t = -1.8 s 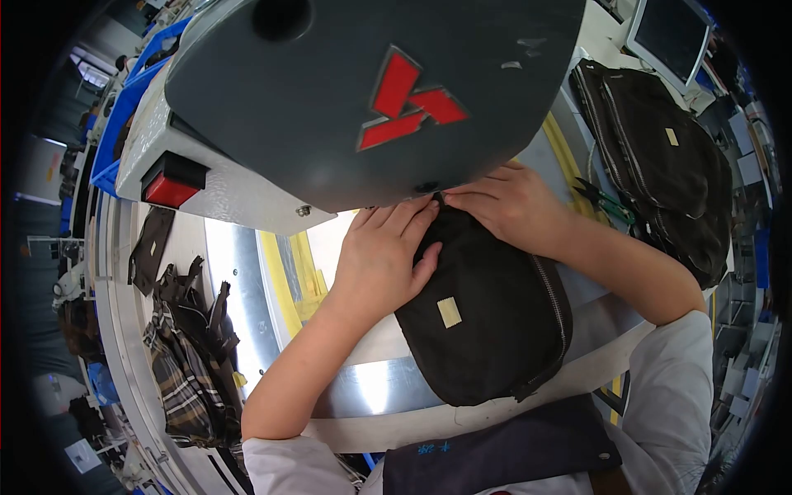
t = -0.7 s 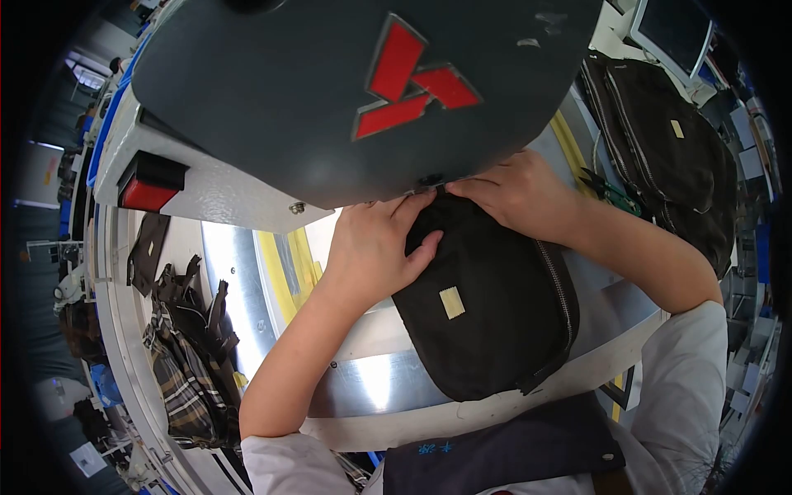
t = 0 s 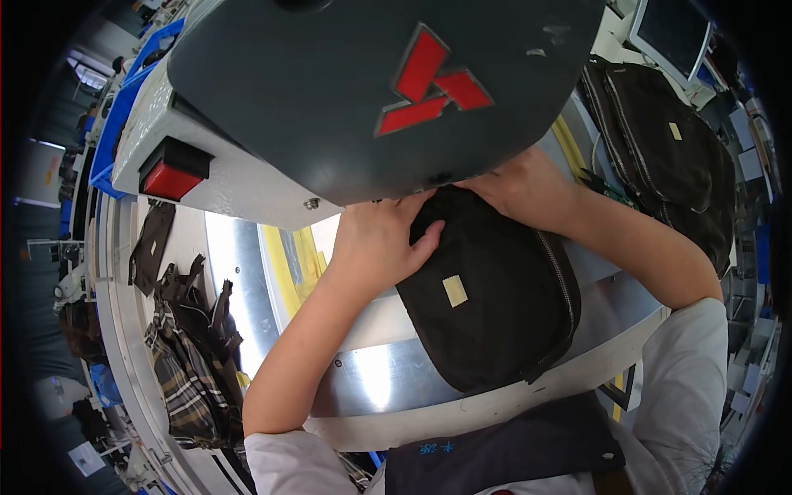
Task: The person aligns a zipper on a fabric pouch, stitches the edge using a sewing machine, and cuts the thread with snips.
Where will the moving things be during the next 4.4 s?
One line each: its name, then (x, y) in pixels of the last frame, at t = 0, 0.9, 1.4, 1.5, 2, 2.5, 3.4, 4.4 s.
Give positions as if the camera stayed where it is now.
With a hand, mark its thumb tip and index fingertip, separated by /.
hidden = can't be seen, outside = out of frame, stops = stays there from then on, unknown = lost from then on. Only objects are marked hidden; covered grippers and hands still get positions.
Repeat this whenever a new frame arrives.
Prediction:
left hand: (430, 224)/(427, 190) (430, 218)/(425, 184) (429, 222)/(428, 187) (429, 222)/(427, 187) (440, 239)/(439, 200) (435, 235)/(432, 199) (432, 225)/(425, 191) (435, 219)/(425, 188)
right hand: (477, 186)/(459, 175) (472, 178)/(462, 169) (475, 185)/(460, 174) (475, 186)/(460, 175) (483, 199)/(469, 190) (483, 196)/(469, 186) (483, 185)/(465, 174) (479, 181)/(463, 172)

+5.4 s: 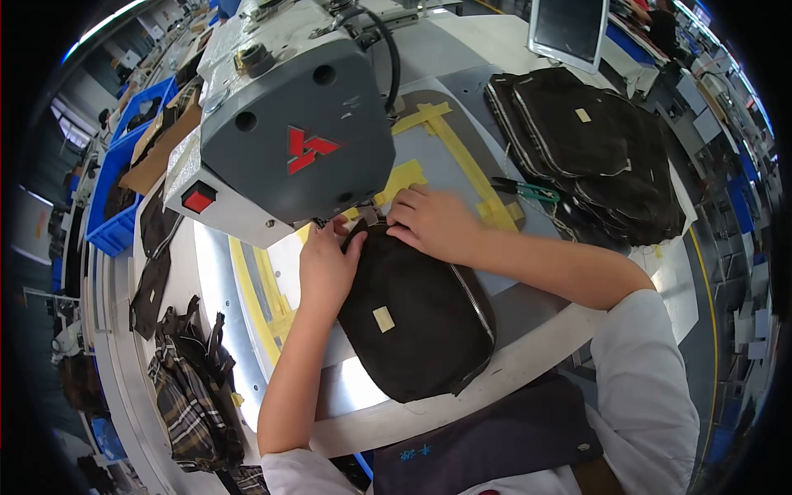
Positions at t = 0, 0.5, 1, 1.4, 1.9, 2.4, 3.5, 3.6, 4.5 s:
black zippered fabric pouch: (416, 314) (441, 375) (436, 375) (434, 377) (438, 385) (364, 337) (415, 333) (418, 323) (448, 317)
green thread snips: (526, 191) (516, 180) (424, 251) (421, 250) (483, 171) stops
left hand: (359, 236)/(346, 231) (399, 321)/(405, 303) (402, 316)/(406, 303) (402, 322)/(403, 311) (411, 353)/(406, 354) (266, 294)/(259, 318) (372, 306)/(360, 296) (373, 301)/(365, 281) (381, 253)/(382, 253)
right hand: (394, 234)/(399, 223) (517, 190)/(516, 175) (421, 271)/(425, 253) (416, 269)/(426, 251) (458, 334)/(438, 322) (429, 333)/(415, 287) (422, 250)/(417, 244) (411, 240)/(409, 226) (394, 249)/(391, 238)

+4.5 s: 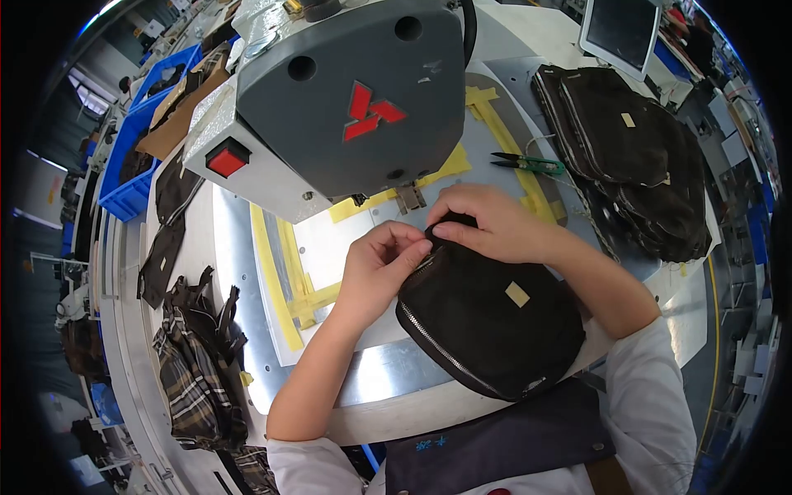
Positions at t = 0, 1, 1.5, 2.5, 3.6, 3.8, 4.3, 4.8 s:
black zippered fabric pouch: (489, 314) (482, 318) (484, 319) (474, 333) (474, 335) stops
left hand: (424, 239)/(424, 238) (411, 240)/(410, 245) (420, 261)/(421, 251) (420, 268)/(419, 254) (416, 275)/(418, 262) (418, 275)/(419, 258) (430, 269)/(418, 266) (422, 259)/(422, 260)
right hand: (439, 236)/(437, 224) (444, 256)/(441, 252) (449, 246)/(447, 236) (445, 261)/(444, 249) (455, 269)/(445, 262) (452, 273)/(445, 264) (443, 264)/(442, 247) (447, 264)/(438, 258)

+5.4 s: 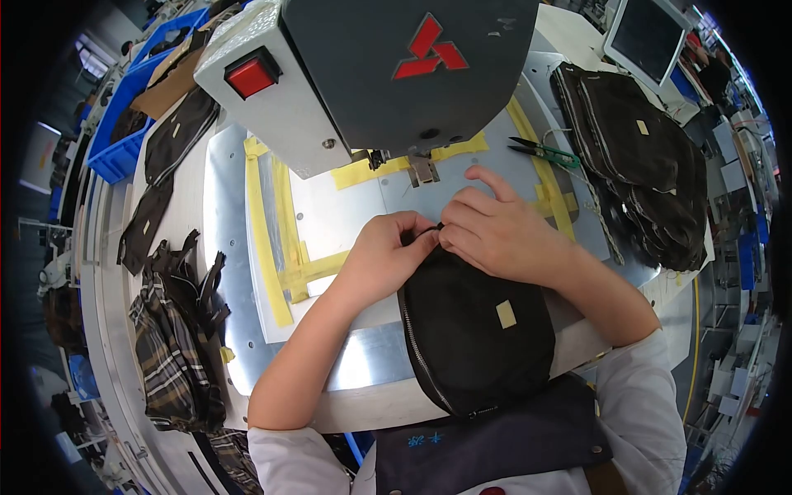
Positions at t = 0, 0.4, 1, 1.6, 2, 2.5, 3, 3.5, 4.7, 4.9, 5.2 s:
left hand: (433, 236)/(430, 239) (436, 240)/(431, 238) (444, 244)/(436, 234) (430, 248)/(431, 233) (432, 257)/(430, 244) (429, 253)/(439, 230) (423, 254)/(442, 235) (441, 250)/(427, 245) (442, 250)/(426, 251) (439, 239)/(432, 249) (440, 241)/(432, 249)
right hand: (456, 246)/(457, 235) (459, 252)/(464, 240) (462, 238)/(468, 226) (468, 247)/(471, 234) (474, 258)/(467, 246) (476, 262)/(470, 249) (475, 260)/(470, 249) (453, 238)/(452, 222) (455, 237)/(459, 227) stops

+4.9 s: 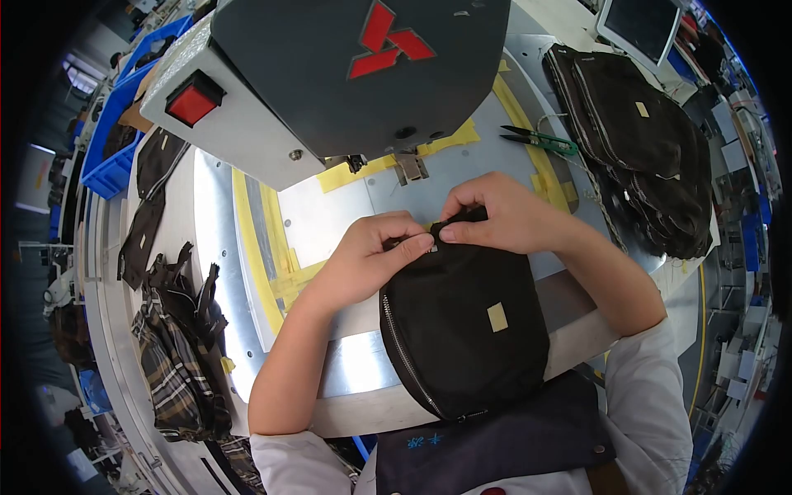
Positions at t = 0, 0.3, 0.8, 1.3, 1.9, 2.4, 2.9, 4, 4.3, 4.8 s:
black zippered fabric pouch: (464, 323) (464, 321) (463, 322) (463, 320) (465, 321) (466, 316) (464, 317) (470, 259) (474, 261) (477, 261)
left hand: (429, 241)/(422, 251) (430, 243)/(422, 251) (429, 238)/(423, 248) (428, 239)/(422, 246) (430, 250)/(422, 244) (420, 249)/(420, 236) (424, 236)/(416, 248) (392, 169)/(381, 165) (386, 197)/(408, 177) (385, 204)/(415, 178)
right hand: (445, 238)/(448, 225) (447, 238)/(449, 222) (444, 240)/(447, 226) (443, 239)/(451, 227) (449, 241)/(449, 223) (455, 256)/(459, 243) (442, 241)/(448, 230) (431, 150)/(434, 150) stops

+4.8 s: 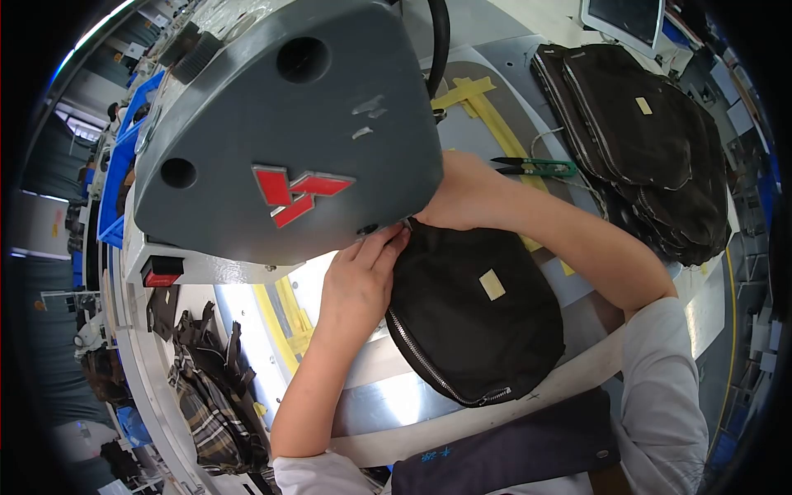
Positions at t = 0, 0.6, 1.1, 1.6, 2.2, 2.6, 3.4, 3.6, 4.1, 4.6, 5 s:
left hand: (379, 264)/(404, 236) (404, 261)/(406, 227) (412, 262)/(411, 224) (413, 266)/(409, 227) (409, 268)/(414, 229) (407, 271)/(416, 235) (403, 271)/(415, 236) (402, 270)/(415, 237) (404, 270)/(413, 237) (406, 271)/(414, 240) (410, 274)/(416, 241)
right hand: (422, 205)/(428, 203) (416, 207)/(419, 187) (418, 203)/(415, 197) (400, 215)/(401, 205) (442, 226)/(438, 215) (445, 232)/(438, 217) stops

